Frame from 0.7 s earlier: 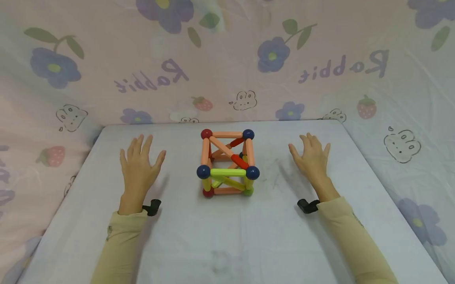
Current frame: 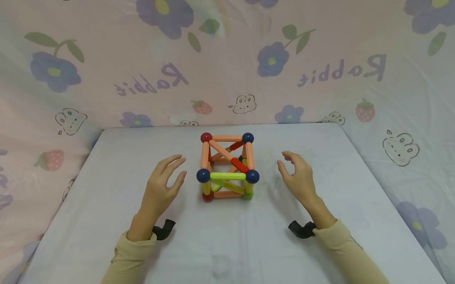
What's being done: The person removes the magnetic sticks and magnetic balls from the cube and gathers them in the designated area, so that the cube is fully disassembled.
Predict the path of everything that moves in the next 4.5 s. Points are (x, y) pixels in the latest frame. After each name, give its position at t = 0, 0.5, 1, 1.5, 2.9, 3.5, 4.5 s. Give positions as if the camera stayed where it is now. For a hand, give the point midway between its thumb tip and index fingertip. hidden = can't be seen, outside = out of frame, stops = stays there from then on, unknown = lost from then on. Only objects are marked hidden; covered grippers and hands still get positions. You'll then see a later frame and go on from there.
blue magnetic ball: (252, 177) (252, 177) (253, 177) (252, 176) (256, 176) (258, 175) (275, 156)
left hand: (186, 167) (210, 178) (214, 178) stops
right hand: (283, 158) (261, 173) (248, 177) (248, 177) (252, 174) (256, 172) (271, 154)

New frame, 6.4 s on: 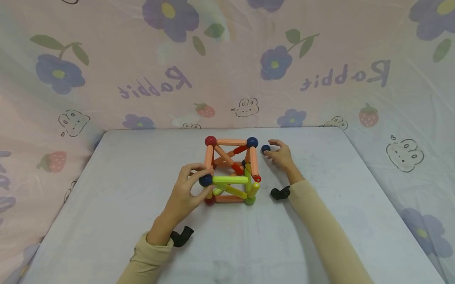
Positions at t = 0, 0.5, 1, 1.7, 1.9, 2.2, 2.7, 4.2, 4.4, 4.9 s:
lime green magnetic stick: (230, 180) (230, 180) (230, 180) (227, 180) (227, 180) (235, 176) (269, 167) (266, 175) stops
right hand: (270, 146) (269, 147) (235, 176) (215, 182) (216, 182) (226, 176) (264, 158) (269, 161) (267, 152) (258, 146)

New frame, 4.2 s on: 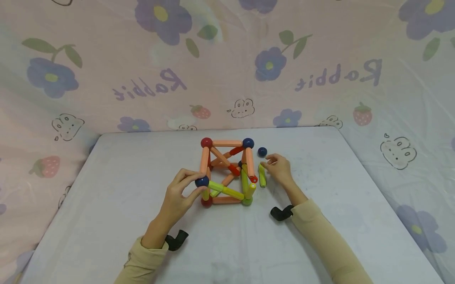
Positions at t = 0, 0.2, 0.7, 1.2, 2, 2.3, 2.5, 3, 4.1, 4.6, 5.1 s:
peach magnetic stick: (250, 163) (250, 163) (250, 162) (253, 162) (267, 169) (269, 173) stops
yellow magnetic stick: (251, 190) (251, 190) (251, 190) (251, 190) (251, 190) (251, 190) (251, 190) (251, 190) (253, 191) (273, 172) (273, 173)
right hand: (265, 161) (263, 152) (254, 147) (254, 146) (268, 157) (270, 163) (268, 164) (268, 169) (251, 197) (271, 180) (275, 173)

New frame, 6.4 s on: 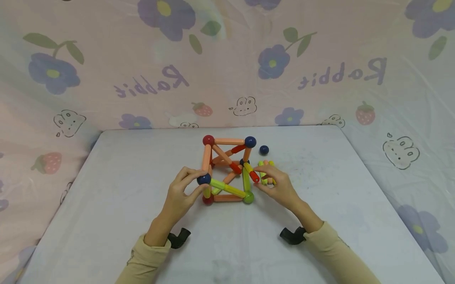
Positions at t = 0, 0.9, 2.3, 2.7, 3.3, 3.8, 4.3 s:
short red magnetic stick: (255, 177) (262, 186) (270, 212) stops
yellow magnetic stick: (248, 168) (248, 168) (248, 168) (248, 168) (249, 169) (255, 171) (270, 167)
right hand: (257, 178) (263, 190) (274, 209) (264, 183) (248, 163) (250, 164) (268, 159)

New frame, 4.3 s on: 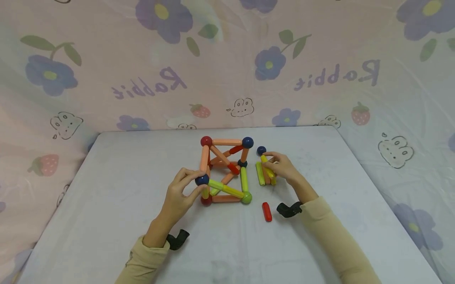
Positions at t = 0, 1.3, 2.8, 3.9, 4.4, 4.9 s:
yellow magnetic stick: (268, 167) (274, 174) stops
short red magnetic stick: (233, 168) (233, 168) (233, 168) (260, 191) (273, 206) (272, 212)
right hand: (266, 160) (277, 165) (231, 169) (259, 185) (272, 202) (272, 203)

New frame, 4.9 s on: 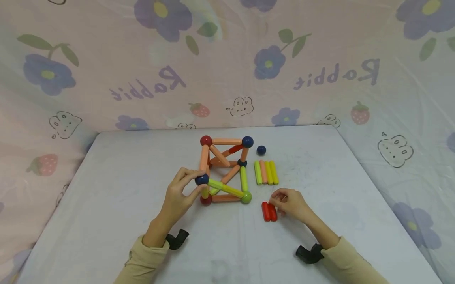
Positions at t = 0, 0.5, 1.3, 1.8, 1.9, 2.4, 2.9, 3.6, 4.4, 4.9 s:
peach magnetic stick: (220, 155) (220, 155) (218, 155) (218, 155) (218, 155) (219, 156) (241, 169) (276, 172) (280, 173) hidden
left hand: (206, 182) (206, 183) (206, 183) (205, 183) (205, 183) (206, 182) (205, 182) (206, 182) (208, 185) (194, 158)
right hand: (272, 202) (244, 178) (215, 152) (215, 151) (215, 151) (218, 153) (236, 162) (276, 165) (281, 166) (257, 170)

